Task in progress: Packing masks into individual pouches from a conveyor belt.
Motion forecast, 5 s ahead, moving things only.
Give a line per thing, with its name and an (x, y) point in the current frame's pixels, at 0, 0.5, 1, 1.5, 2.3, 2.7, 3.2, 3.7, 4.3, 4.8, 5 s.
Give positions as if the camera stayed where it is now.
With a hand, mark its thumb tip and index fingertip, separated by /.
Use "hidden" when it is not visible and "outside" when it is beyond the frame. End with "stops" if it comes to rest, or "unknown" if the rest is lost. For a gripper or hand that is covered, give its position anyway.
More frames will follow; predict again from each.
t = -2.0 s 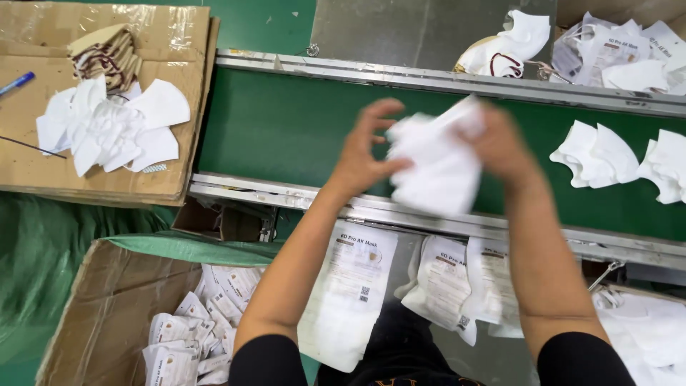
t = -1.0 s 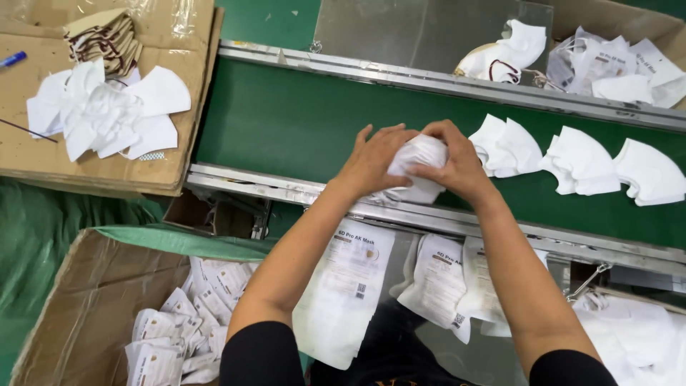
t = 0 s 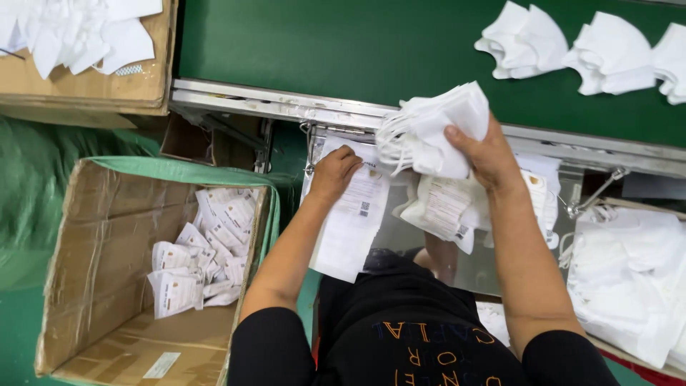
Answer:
stack of white masks: (439, 131) (418, 142) (492, 217) (410, 120) (416, 163) (422, 198) hidden hidden hidden hidden hidden
printed white mask pouch: (352, 193) (411, 205) (405, 192) (383, 186) (405, 209) (408, 234) (426, 235) (425, 230) (447, 165) (460, 178) (403, 171)
filled mask pouch: (533, 193) (533, 193) (533, 193) (533, 193) (533, 193) (533, 193) (533, 193) (533, 193) (513, 157) (539, 173) (453, 143)
left hand: (360, 165)/(359, 163) (388, 191)/(382, 185) (399, 188)/(409, 181) (427, 183)/(428, 177) (411, 188)/(392, 152) (424, 213)/(414, 185) (425, 197)/(421, 189) (396, 187)/(391, 186) (441, 145)/(413, 145) (458, 163)/(451, 153) (398, 149)/(384, 134)
right hand: (449, 131)/(458, 98) (410, 171)/(415, 134) (462, 174)/(454, 133) (420, 138)/(425, 104) (441, 194)/(426, 175) (440, 225)/(421, 209) (434, 218)/(423, 210) (397, 203)/(403, 197) (517, 156)/(543, 143) (549, 184)/(568, 155) (489, 153)/(492, 105)

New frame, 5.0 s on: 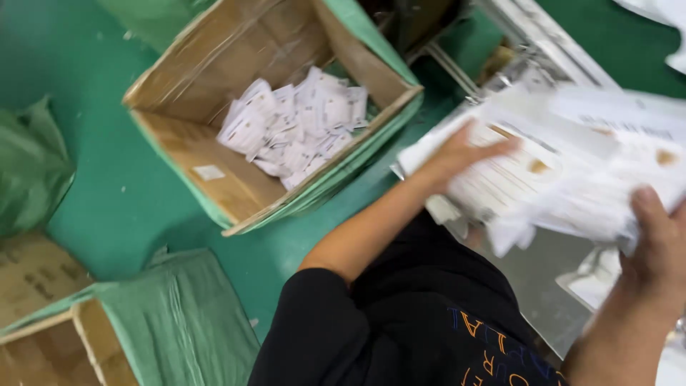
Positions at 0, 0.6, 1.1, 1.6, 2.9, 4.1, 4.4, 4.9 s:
printed white mask pouch: (514, 172) (235, 141) hidden hidden hidden hidden hidden hidden
stack of white masks: outside outside outside outside outside (551, 233) (550, 235) (544, 233)
left hand: (513, 146)/(500, 124) (248, 136)/(226, 127) outside outside (605, 81)/(627, 30) (491, 233)/(532, 191) (492, 238)/(529, 196) (482, 223)/(511, 200)
right hand: (636, 197)/(668, 146) (407, 117)/(411, 87) outside outside (631, 76)/(665, 30) (499, 241)/(539, 209) (491, 230)/(550, 200) (487, 234)/(532, 202)

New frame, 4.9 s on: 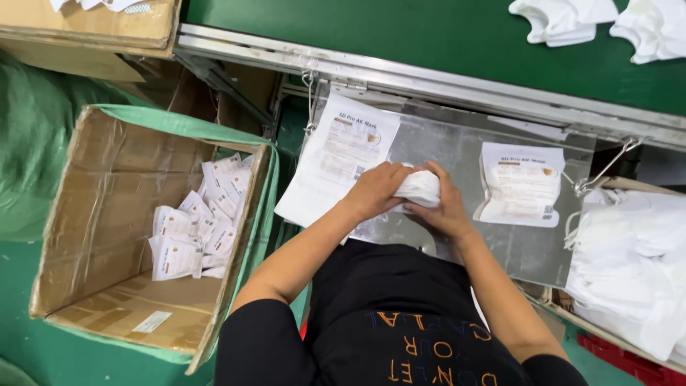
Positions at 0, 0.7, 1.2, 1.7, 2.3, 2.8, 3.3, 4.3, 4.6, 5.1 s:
stack of white masks: (418, 188) (472, 152) (456, 140) (468, 161) (478, 119) (436, 151) (442, 189) hidden hidden hidden
printed white mask pouch: (348, 145) (376, 163) (433, 183) (418, 142) (444, 174) (432, 184) (429, 211) (430, 200) (426, 193) (431, 175)
left hand: (403, 200)/(414, 171) (363, 136)/(373, 129) (422, 177)/(421, 168) (430, 168)/(431, 155) (450, 168)/(455, 161) (421, 177)/(407, 143) (436, 209)/(423, 182) (442, 178)/(434, 173) (433, 166)/(427, 165) (429, 144)/(425, 147)
right hand: (408, 208)/(429, 166) (488, 150)/(492, 137) (447, 163)/(457, 139) (487, 152)/(483, 125) (476, 142)/(478, 99) (461, 178)/(451, 154) (447, 215)/(444, 205) (442, 195)/(431, 186) (430, 179)/(440, 169) (481, 199)/(482, 200)

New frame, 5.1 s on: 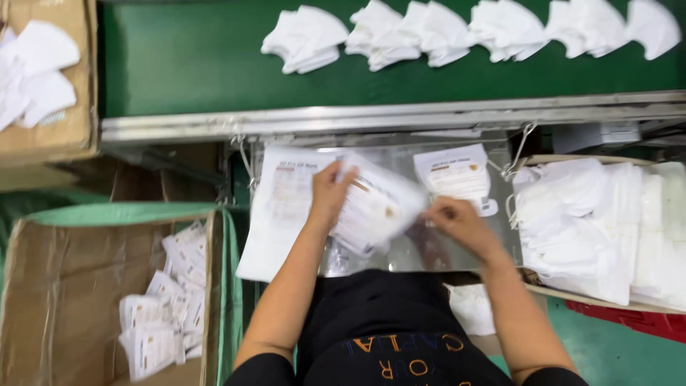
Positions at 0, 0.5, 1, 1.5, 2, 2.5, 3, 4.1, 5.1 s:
printed white mask pouch: (375, 204) (408, 185) stops
stack of white masks: (384, 35) (384, 35) (368, 40) (378, 50) (394, 73) (404, 65) (377, 59) (404, 124) (407, 162)
printed white mask pouch: (284, 198) (284, 198) (284, 198) (284, 198) (284, 198) (284, 198) (284, 198) (295, 195) (303, 199)
left hand: (365, 175)/(363, 178) (351, 145)/(352, 138) (328, 57)/(300, 43) (371, 63)/(361, 24) (391, 67)/(371, 16) (329, 62)/(311, 32) (372, 85)/(377, 19) (294, 171)/(296, 170) (305, 162)/(306, 159)
right hand: (426, 214)/(428, 214) (502, 28)/(509, 1) (374, 71)/(393, 25) (389, 76)/outside (397, 60)/(403, 36) (404, 29)/(397, 32) (359, 85)/(382, 20) (413, 127)/(425, 97) (413, 158)/(423, 132)

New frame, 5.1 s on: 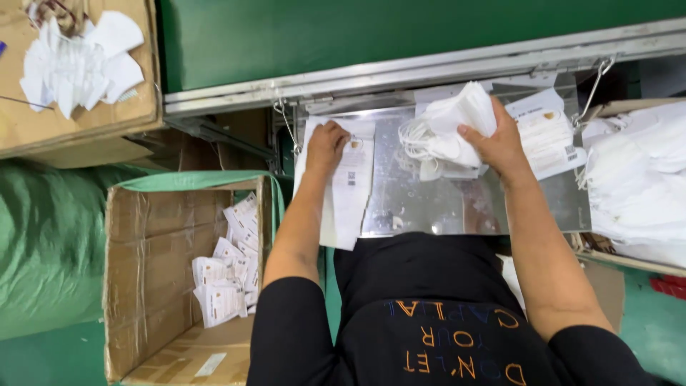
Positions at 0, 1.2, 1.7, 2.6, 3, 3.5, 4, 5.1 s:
stack of white masks: (452, 131) (421, 117) (432, 104) (418, 98) (431, 137) (408, 100) (419, 125) hidden
printed white mask pouch: (345, 172) (405, 168) (412, 152) (403, 188) (383, 181) (411, 164) (408, 174) (422, 189)
left hand: (348, 136)/(349, 133) (396, 151)/(397, 137) (418, 157)/(411, 148) (425, 162)/(425, 153) (394, 166)/(395, 158) (421, 151)/(421, 143) (420, 154)/(397, 121) (434, 169)/(427, 158)
right hand: (460, 126)/(472, 98) (413, 145)/(416, 117) (432, 121)/(437, 92) (430, 114)/(424, 90) (441, 137)/(426, 113) (421, 127)/(412, 88) (438, 152)/(420, 118) (443, 179)/(434, 168)

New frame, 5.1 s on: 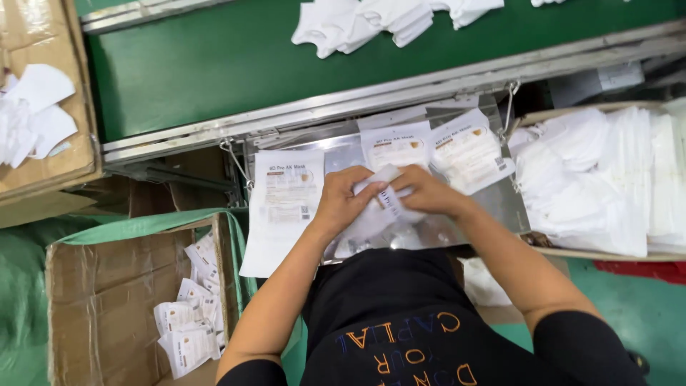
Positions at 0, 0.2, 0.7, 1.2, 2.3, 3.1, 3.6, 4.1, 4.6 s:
printed white mask pouch: (375, 211) (388, 200) (375, 203) (445, 139) (426, 155) stops
stack of white masks: (399, 18) (399, 18) (399, 18) (399, 18) (320, 41) (376, 52) (342, 60) (375, 58) (344, 153)
left hand: (384, 190)/(377, 179) (370, 185)/(366, 182) (366, 179)/(363, 181) (421, 149)/(405, 133) (315, 53)/(307, 42) (383, 92)/(369, 27) (353, 94)/(339, 33) (295, 76)/(276, 63) (284, 150)/(281, 139)
right hand: (397, 197)/(387, 187) (389, 189)/(382, 190) (392, 214)/(385, 200) (463, 21)/outside (348, 66)/(354, 22) (372, 98)/outside (336, 94)/(337, 24) (379, 47)/(378, 51) (342, 160)/(345, 144)

